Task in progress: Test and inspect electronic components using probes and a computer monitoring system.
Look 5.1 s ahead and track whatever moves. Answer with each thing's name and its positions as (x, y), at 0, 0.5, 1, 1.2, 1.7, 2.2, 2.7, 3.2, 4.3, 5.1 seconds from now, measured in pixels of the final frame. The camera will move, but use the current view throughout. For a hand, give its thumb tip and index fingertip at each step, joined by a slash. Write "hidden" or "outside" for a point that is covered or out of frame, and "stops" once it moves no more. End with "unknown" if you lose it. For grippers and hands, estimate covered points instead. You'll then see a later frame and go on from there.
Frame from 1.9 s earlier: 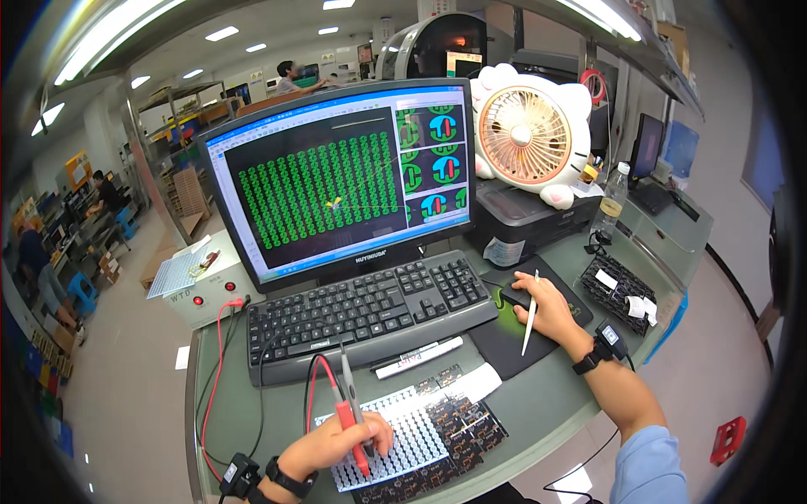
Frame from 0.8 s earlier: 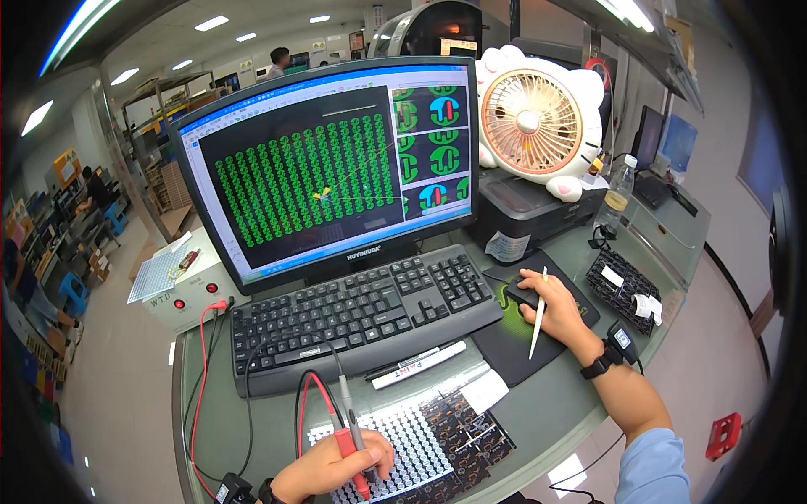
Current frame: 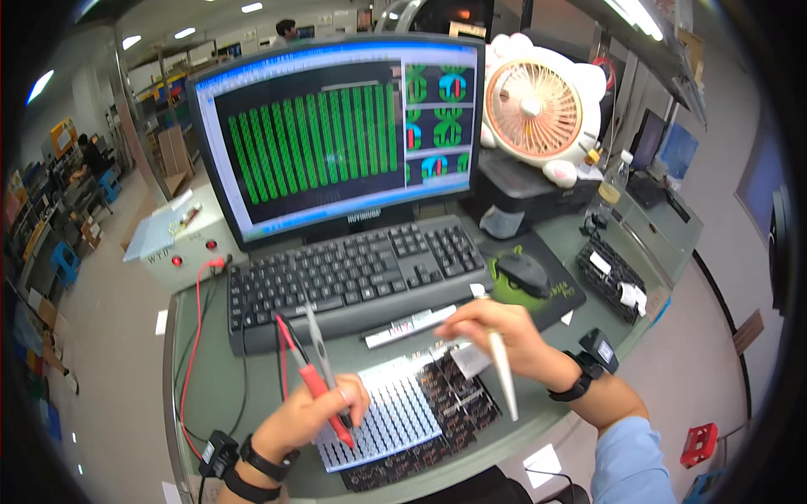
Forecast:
red test probe: (323, 399) (325, 403) (329, 419) (329, 420) (329, 419) (325, 423) (322, 417) (324, 420) (322, 414) (327, 419)
grey test probe: (319, 348) (408, 352) (462, 367) (463, 371) (455, 385) (445, 394) (448, 394) (452, 403) (448, 393) (445, 398)
white craft knife with yellow collar: (499, 360) (469, 360) (496, 381) (494, 388) (483, 406) (473, 413) (476, 413) (475, 419) (474, 414) (470, 423)
left hand: (357, 397)/(357, 428) (360, 400)/(360, 421) (365, 429)/(347, 419) (366, 428)/(346, 420) (367, 431)/(347, 420) (366, 436)/(347, 425) (361, 427)/(343, 417) (363, 427)/(344, 419) (362, 421)/(344, 413) (361, 427)/(349, 420)
right hand: (461, 330)/(453, 321) (393, 369)/(403, 366) (435, 386)/(453, 377) (437, 394)/(454, 381) (426, 410)/(444, 395) (416, 417)/(434, 402) (418, 417)/(437, 403) (422, 428)/(438, 406) (419, 417)/(433, 397) (414, 419)/(427, 406)

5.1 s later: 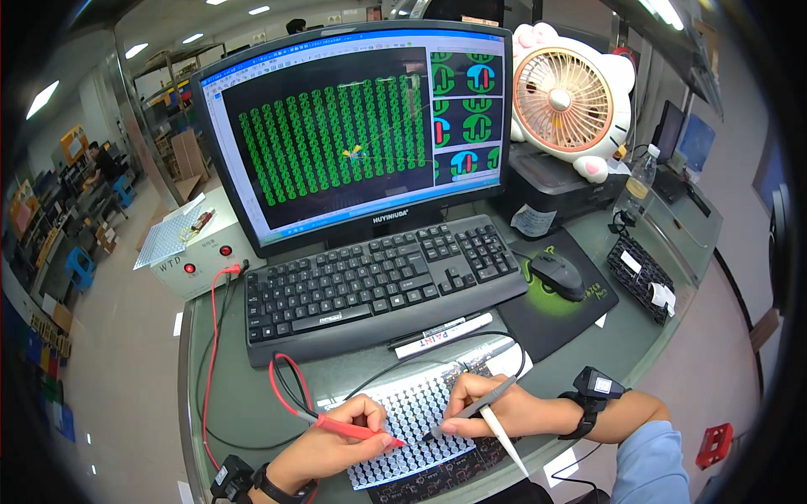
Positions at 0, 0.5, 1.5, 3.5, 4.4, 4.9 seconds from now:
grey test probe: (474, 407) (486, 414) (485, 426) (393, 381) (321, 388) (327, 388)
white craft knife with yellow collar: (499, 432) (510, 443) (502, 452) (439, 429) hidden hidden
left hand: (388, 438)/(375, 431) (389, 433)/(370, 426) (392, 433)/(372, 428) (395, 438)/(397, 418) (391, 432)/(386, 426) (396, 433)/(389, 425)
right hand: (443, 429)/(456, 415) (454, 430)/(468, 418) (448, 442)/(467, 426) (405, 418)/(408, 380) unknown

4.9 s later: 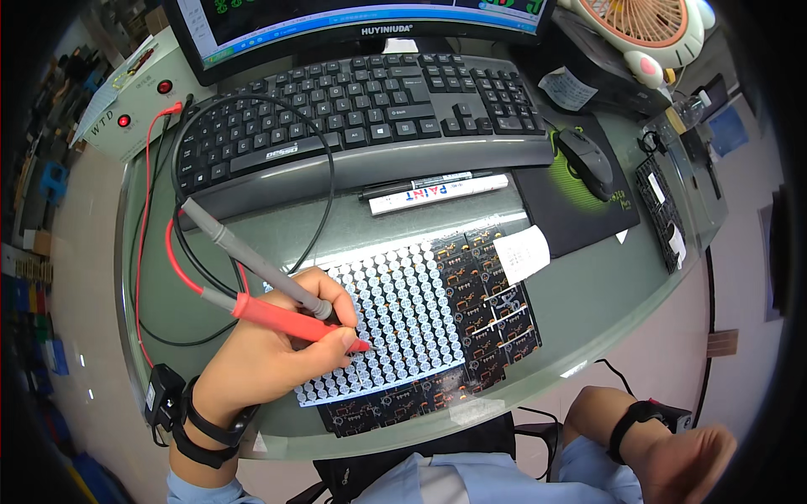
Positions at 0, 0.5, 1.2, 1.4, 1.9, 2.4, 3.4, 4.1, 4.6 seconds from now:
white craft knife with yellow collar: hidden hidden (474, 415) (470, 416) (454, 417) (520, 409) (447, 218) (420, 231) (427, 239)

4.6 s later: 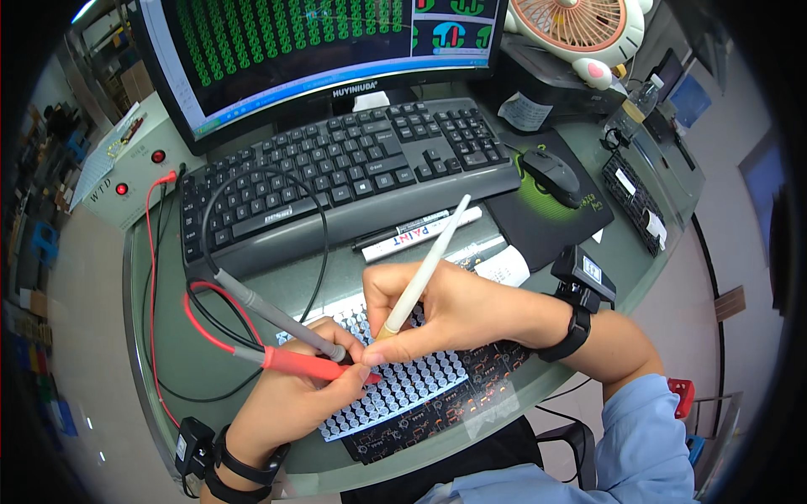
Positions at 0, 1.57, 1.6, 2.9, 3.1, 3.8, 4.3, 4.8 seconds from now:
grey test probe: (280, 319) (472, 332) (472, 332) (478, 342) (476, 342) (280, 340) stops
white craft knife with yellow collar: (421, 275) (484, 356) (484, 356) (484, 366) (482, 367) (486, 423) (473, 426) (473, 428)
left hand: (369, 368)/(360, 363) (364, 369)/(343, 351) (364, 369)/(343, 351) (367, 372)/(338, 359) (366, 375)/(340, 358) (367, 376)/(362, 366) stops
right hand: (372, 366)/(388, 337) (421, 364)/(444, 347) (421, 364)/(444, 347) (424, 374)/(444, 351) (420, 373)/(440, 353) (435, 416)/(430, 394) (417, 412)/(435, 398) (418, 410)/(436, 401)

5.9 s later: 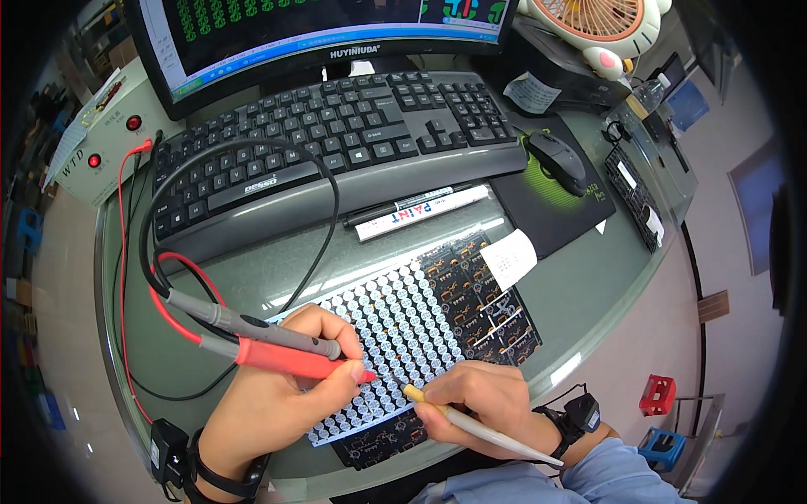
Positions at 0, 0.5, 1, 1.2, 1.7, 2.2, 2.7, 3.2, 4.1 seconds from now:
red test probe: (300, 363) (301, 362) (304, 353) (298, 343) (191, 310) (140, 269) (137, 266) (157, 268) (193, 255)
grey test probe: (255, 329) (258, 328) (262, 316) (263, 306) (157, 282) (115, 258) (112, 258) (125, 268) (158, 266)
white craft knife with yellow collar: (477, 428) (479, 429) (504, 405) (550, 315) (411, 280) (411, 239) (664, 197) (618, 86) (49, 116)
white panel of round circuit boards: (371, 349) (371, 349) (371, 349) (371, 349) (351, 340) (334, 317) (619, 152) (623, 172) (623, 172)
left hand: (361, 372)/(355, 360) (362, 372)/(355, 358) (363, 363)/(353, 352) (356, 358)/(346, 346) (224, 300)/(229, 287) (146, 242)/(153, 230) (142, 236)/(147, 225) (165, 237)/(169, 236) (212, 225)/(217, 223)
right hand: (417, 410)/(437, 400) (416, 412)/(434, 402) (439, 397)/(448, 378) (503, 298)/(493, 279) (410, 329)/(387, 266) (399, 287)/(394, 235) (657, 177)/(661, 181) (540, 8)/outside (51, 139)/(44, 138)

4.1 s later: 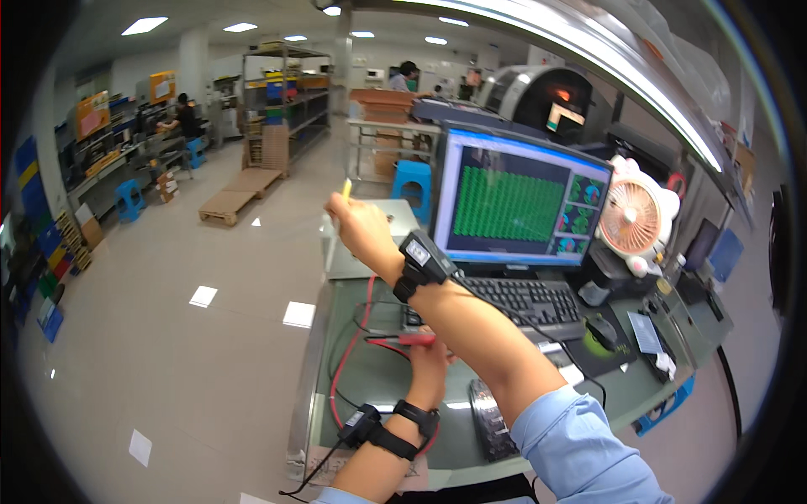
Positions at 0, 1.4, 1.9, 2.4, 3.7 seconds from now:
red test probe: (420, 339) (492, 366) (493, 381) (490, 380) (450, 338)
grey test probe: (388, 336) (475, 348) (478, 365) (477, 363) (432, 325)
white craft knife with yellow collar: (343, 202) (631, 358) (593, 320) (570, 309) (539, 451)
white panel of round circuit boards: (325, 221) (325, 221) (325, 221) (325, 221) (512, 418)
left hand: (443, 328)/(442, 329) (516, 365)/(507, 362) (512, 385)/(505, 377) (510, 383)/(503, 375) (458, 321)/(465, 327)
right hand: (337, 217)/(333, 211) (629, 372)/(616, 374) (580, 307)/(579, 308) (563, 297)/(563, 296) (525, 456)/(524, 439)

